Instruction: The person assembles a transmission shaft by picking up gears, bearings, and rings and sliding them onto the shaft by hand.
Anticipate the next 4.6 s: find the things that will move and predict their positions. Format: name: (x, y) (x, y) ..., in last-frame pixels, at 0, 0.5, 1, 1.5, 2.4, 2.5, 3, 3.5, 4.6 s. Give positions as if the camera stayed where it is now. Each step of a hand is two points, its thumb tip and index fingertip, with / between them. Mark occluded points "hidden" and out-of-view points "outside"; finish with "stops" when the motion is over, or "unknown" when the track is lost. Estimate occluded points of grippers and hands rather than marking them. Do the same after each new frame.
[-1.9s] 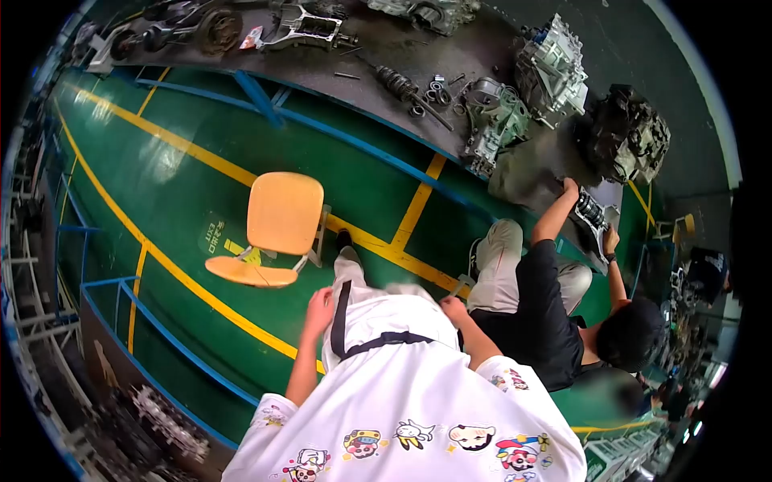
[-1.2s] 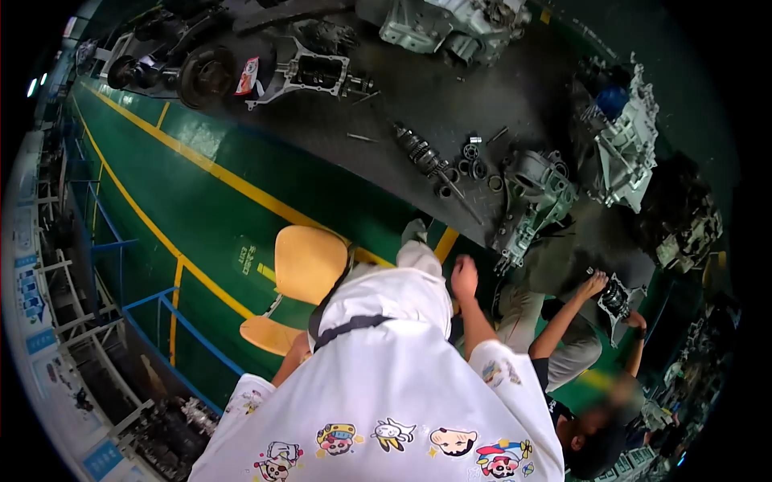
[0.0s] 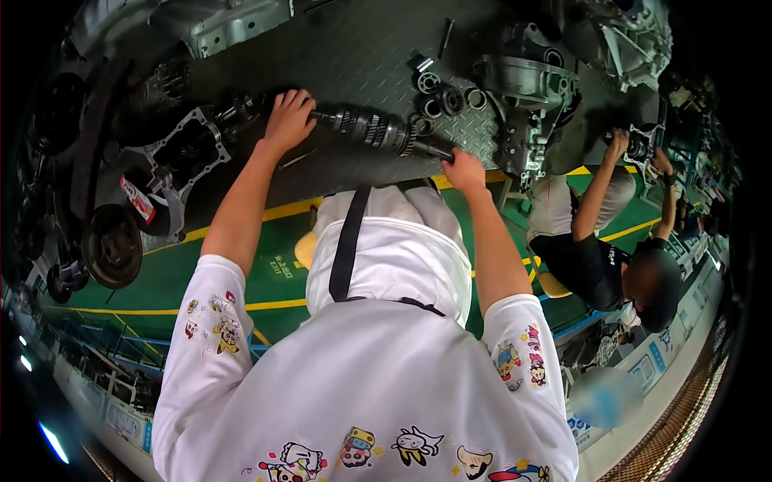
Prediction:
transmission shaft with gears: (376, 130) (380, 136) (386, 171) (414, 194) (372, 202) (310, 199) (346, 207) (317, 185) (320, 193)
left hand: (311, 119)/(312, 107) (312, 126)/(309, 114) (333, 155)/(333, 146) (393, 169)/(386, 162) (342, 162)/(355, 139) (341, 183)/(357, 161) (385, 290)/(354, 281) (293, 218)/(271, 232) (286, 222)/(275, 246)
right hand: (443, 162)/(453, 156) (446, 168)/(456, 166) (480, 218)/(497, 222) (495, 270)/(515, 277) (431, 312)/(414, 258) (419, 313)/(398, 261) (374, 322)/(365, 291) (423, 251)/(416, 235) (437, 232)/(427, 223)

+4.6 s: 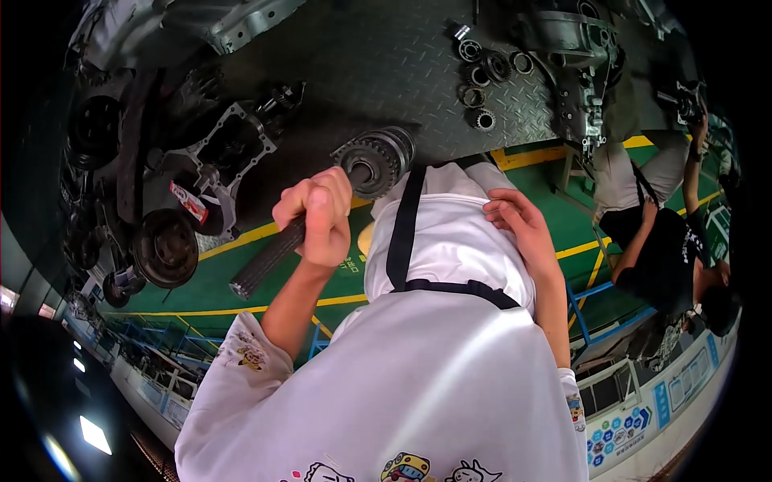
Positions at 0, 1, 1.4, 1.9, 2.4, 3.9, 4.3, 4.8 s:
transmission shaft with gears: (368, 166) (400, 181) (404, 179) (437, 176) (447, 184) (397, 181) (388, 181) (388, 186)
brass synchronizer ring: (472, 95) (474, 98) (481, 95) (465, 363) (462, 273) (435, 186) (429, 185) (428, 187)
left hand: (324, 190)/(316, 220) (386, 225)/(365, 244) (400, 230)/(372, 249) (489, 224)/(450, 235) (430, 363)/(371, 300) (489, 359)/(486, 357) (476, 357)/(472, 355) (471, 357)/(467, 362)
right hand: (501, 203)/(489, 194) (465, 111)/(488, 93) (466, 94)/(493, 86) (434, 405)/(498, 379) (436, 311)/(482, 264) (447, 209)/(440, 167) (443, 208)/(431, 164) (444, 210)/(433, 164)

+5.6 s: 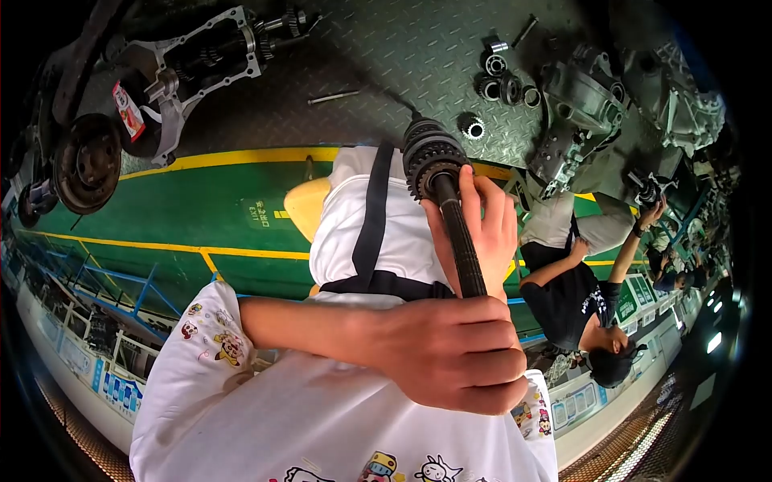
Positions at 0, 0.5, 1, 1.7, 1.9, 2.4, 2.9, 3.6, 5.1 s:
transmission shaft with gears: (435, 163) (460, 158) (482, 176) (537, 187) (572, 199) (565, 210) (557, 229) (539, 223) (434, 176)
brass synchronizer ring: (442, 182) (451, 212) (459, 241) (519, 165) (505, 139) hidden hidden (512, 131) (512, 131)
brass synchronizer ring: (531, 96) (531, 96) (531, 96) (531, 96) (531, 96) (531, 96) (547, 132) (581, 354) (437, 188)
left hand: (503, 378)/(506, 372) (508, 361)/(527, 361) (443, 206)/(509, 159) (523, 302)/(516, 286) (556, 312)/(514, 288) (556, 281)/(498, 268) (540, 272)/(499, 275) (507, 307)/(551, 283) (472, 350)/(486, 364)
right hand: (437, 205)/(464, 169) (452, 234)/(484, 188) (459, 254)/(498, 225) (517, 172)/(536, 163) (504, 143)/(523, 138) (533, 125)/(545, 114) (537, 123)/(546, 120) (598, 345)/(623, 342) (442, 216)/(457, 177)

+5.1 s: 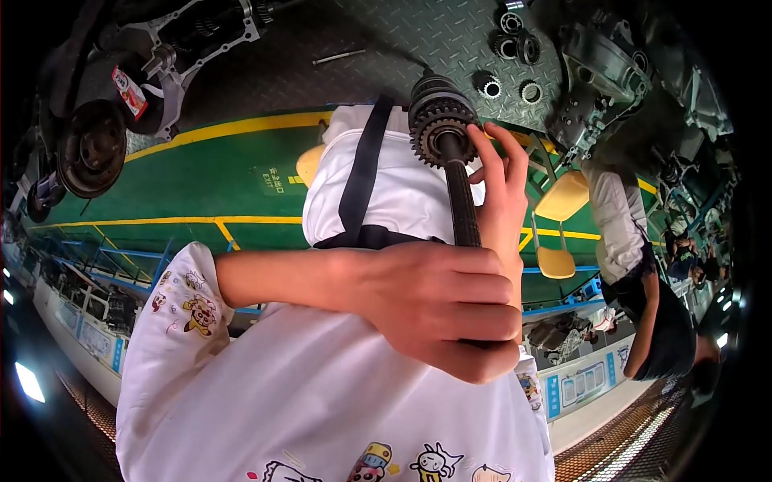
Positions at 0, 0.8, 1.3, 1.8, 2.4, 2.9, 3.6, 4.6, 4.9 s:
transmission shaft with gears: (443, 124) (466, 124) (465, 117) (490, 125) (503, 133) (509, 137) (506, 132) (447, 117) (456, 126)
brass synchronizer ring: (449, 142) (467, 143) (484, 143) (504, 146) (508, 148) (510, 149) (514, 148) (466, 141) (471, 142)
left hand: (485, 322)/(499, 340) (531, 338)/(538, 331) (563, 334)/(565, 321) (593, 325)/(600, 310) (593, 325)/(602, 309) (593, 322)/(604, 306) (599, 320)/(609, 301) (545, 335)/(560, 322) (544, 329)/(551, 328)
right hand: (455, 173)/(471, 130) (463, 171)/(486, 128) (459, 163)/(510, 141) (497, 174)/(538, 129) (490, 173)/(537, 140) (493, 170)/(542, 142) (504, 167)/(543, 140) (471, 168)/(467, 106) (441, 164)/(498, 104)

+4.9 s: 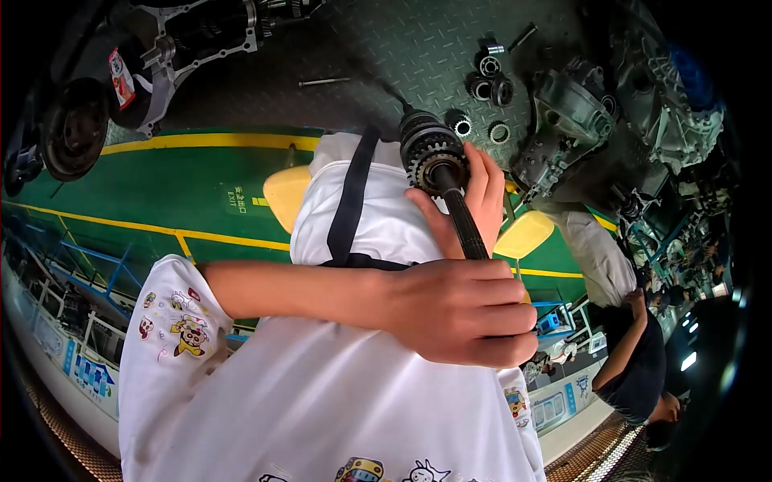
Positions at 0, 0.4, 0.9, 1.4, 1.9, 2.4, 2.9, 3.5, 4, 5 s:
transmission shaft with gears: (433, 154) (443, 154) (435, 152) (432, 164) (427, 165) (426, 167) (452, 172) (503, 190) (581, 219) (516, 221)
brass synchronizer ring: (442, 172) (443, 163) (440, 174) (439, 184) (439, 178) (436, 174) (449, 250) (462, 409) (481, 148) (499, 133)
left hand: (508, 339)/(516, 336) (519, 333)/(531, 324) (503, 332)/(512, 341) (490, 338)/(497, 348) (495, 349)/(497, 344) (495, 330)/(498, 343) (475, 351)/(520, 315) (490, 280)/(501, 262) (551, 359)/(480, 309) (433, 357)/(449, 337)
right hand: (411, 191)/(470, 139) (459, 195)/(479, 165) (455, 177)/(464, 158) (442, 174)/(452, 156) (453, 196)/(466, 164) (425, 199)/(458, 162) (426, 245)/(472, 216) (498, 412)/(549, 413) (479, 155)/(501, 148) (472, 90)/(474, 76)

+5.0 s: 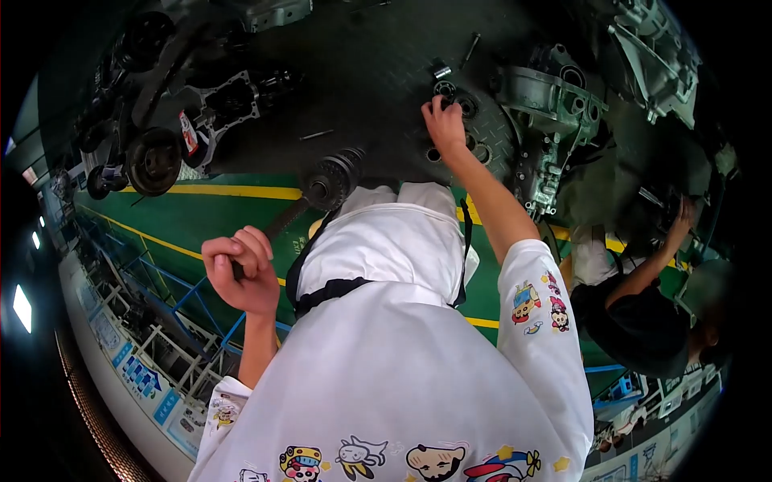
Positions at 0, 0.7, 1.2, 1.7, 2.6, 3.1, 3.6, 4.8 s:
transmission shaft with gears: (328, 183) (320, 200) (310, 189) (292, 200) (308, 169) (354, 179) (359, 179) (407, 175)
small steel gear: hidden (430, 132) (263, 288) (282, 248) (350, 201) (380, 205) (370, 201) (405, 193)
left hand: (218, 256)/(238, 253) (265, 231)/(273, 227) (325, 228)/(323, 204) (313, 246)/(253, 173) (311, 312)/(301, 302) (361, 336)/(347, 322) (367, 332)/(355, 319) (436, 326)/(429, 306)
right hand: (436, 117)/(433, 103) (427, 139)/(439, 117) (271, 326)/(268, 249) (295, 264)/(284, 226) (353, 217)/(353, 187) (378, 222)/(379, 188) (373, 213)/(363, 185) (377, 198)/(421, 175)

